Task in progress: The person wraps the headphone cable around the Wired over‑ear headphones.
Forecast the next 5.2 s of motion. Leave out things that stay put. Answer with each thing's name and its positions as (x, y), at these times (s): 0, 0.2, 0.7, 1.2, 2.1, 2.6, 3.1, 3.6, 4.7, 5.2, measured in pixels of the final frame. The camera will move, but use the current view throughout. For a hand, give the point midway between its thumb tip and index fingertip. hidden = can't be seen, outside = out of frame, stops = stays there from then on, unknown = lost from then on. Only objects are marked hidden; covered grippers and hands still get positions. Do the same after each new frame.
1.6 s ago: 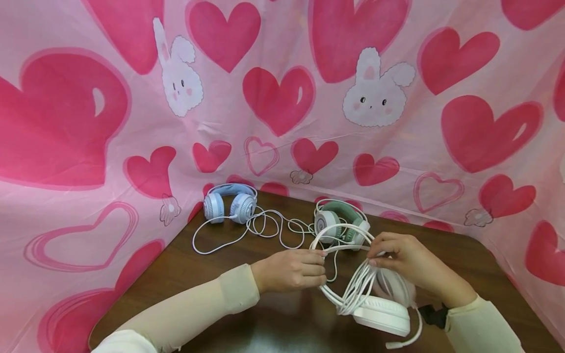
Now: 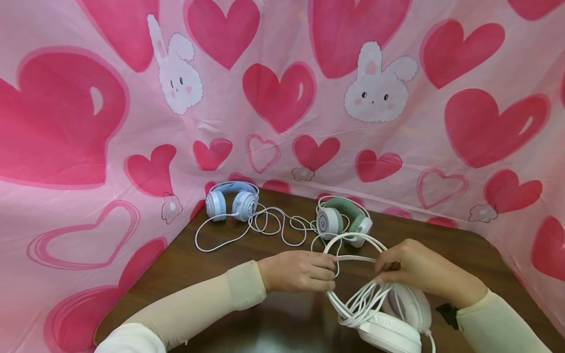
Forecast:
white over-ear headphones: (378, 296) (376, 293) (372, 289) (370, 279) (371, 272) (379, 271) (390, 270) (406, 264) (436, 252) (442, 247)
left hand: (331, 286) (330, 284) (326, 279) (322, 269) (326, 256) (332, 250) (325, 240) (321, 232) (323, 208) (327, 211)
right hand: (378, 282) (383, 272) (392, 251) (397, 256) (404, 262) (415, 263) (426, 265) (442, 262) (470, 256) (478, 254)

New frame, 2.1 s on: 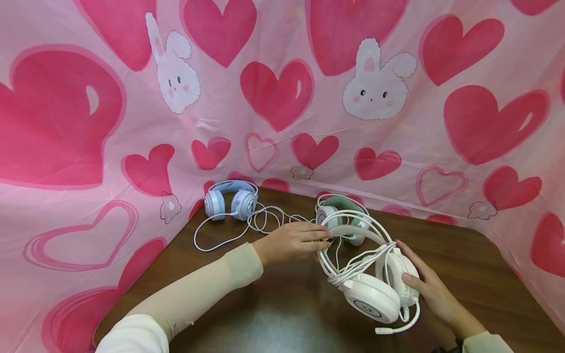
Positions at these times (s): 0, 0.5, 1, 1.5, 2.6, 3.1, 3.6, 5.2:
white over-ear headphones: (370, 271) (379, 269) (389, 268) (406, 262) (436, 249) (441, 245) (442, 243) hidden
green over-ear headphones: (343, 219) (343, 219) (343, 219) (343, 219) (344, 219) (345, 219) (344, 220) (335, 209)
left hand: (325, 255) (331, 249) (324, 238) (320, 230) (322, 207) (326, 209) (329, 213) (318, 205)
right hand: (403, 260) (414, 261) (426, 263) (442, 260) (469, 253) (478, 251) (478, 249) unknown

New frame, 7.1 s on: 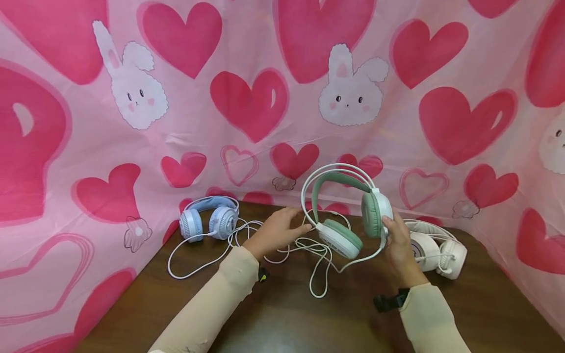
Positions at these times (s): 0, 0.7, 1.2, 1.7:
green over-ear headphones: (347, 214) (343, 227) (348, 233) (342, 224)
left hand: (309, 219) (313, 239) (316, 252) (314, 242)

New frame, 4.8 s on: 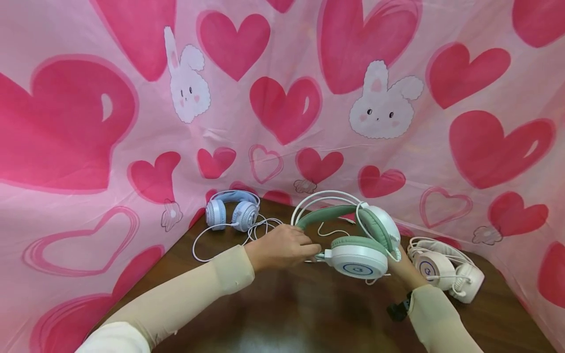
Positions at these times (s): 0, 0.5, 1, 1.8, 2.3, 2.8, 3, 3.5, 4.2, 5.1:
green over-ear headphones: (350, 236) (349, 222) (338, 204) (326, 198) (329, 205) (326, 213) (327, 217) (331, 229) (336, 248) (349, 265)
left hand: (315, 256) (322, 246) (321, 231) (314, 223) (314, 229) (307, 232) (306, 236) (304, 244) (304, 259) (310, 274)

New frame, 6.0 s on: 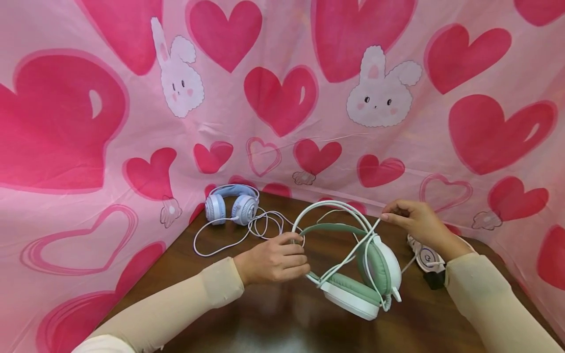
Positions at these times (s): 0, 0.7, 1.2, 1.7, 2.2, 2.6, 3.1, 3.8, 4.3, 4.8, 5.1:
green over-ear headphones: (351, 261) (346, 253) (353, 239) (363, 212) (364, 201) (360, 200) (354, 200) (342, 199) (330, 200) (324, 208) (325, 216)
left hand: (307, 269) (303, 264) (318, 254) (335, 234) (342, 223) (341, 221) (336, 220) (326, 219) (315, 219) (308, 227) (308, 234)

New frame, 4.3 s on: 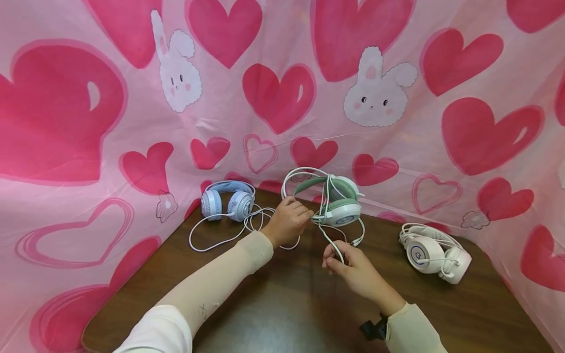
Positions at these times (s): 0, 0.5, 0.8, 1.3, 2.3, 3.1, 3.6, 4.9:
green over-ear headphones: (327, 198) (321, 205) (321, 213) (322, 223) (334, 244) (343, 253) (345, 255) (352, 247)
left hand: (311, 217) (304, 224) (304, 231) (302, 242) (305, 259) (310, 269) (309, 270) (316, 264)
right hand: (326, 260) (344, 245) (352, 229) (364, 218) (375, 205) (379, 214) (378, 219) (375, 225)

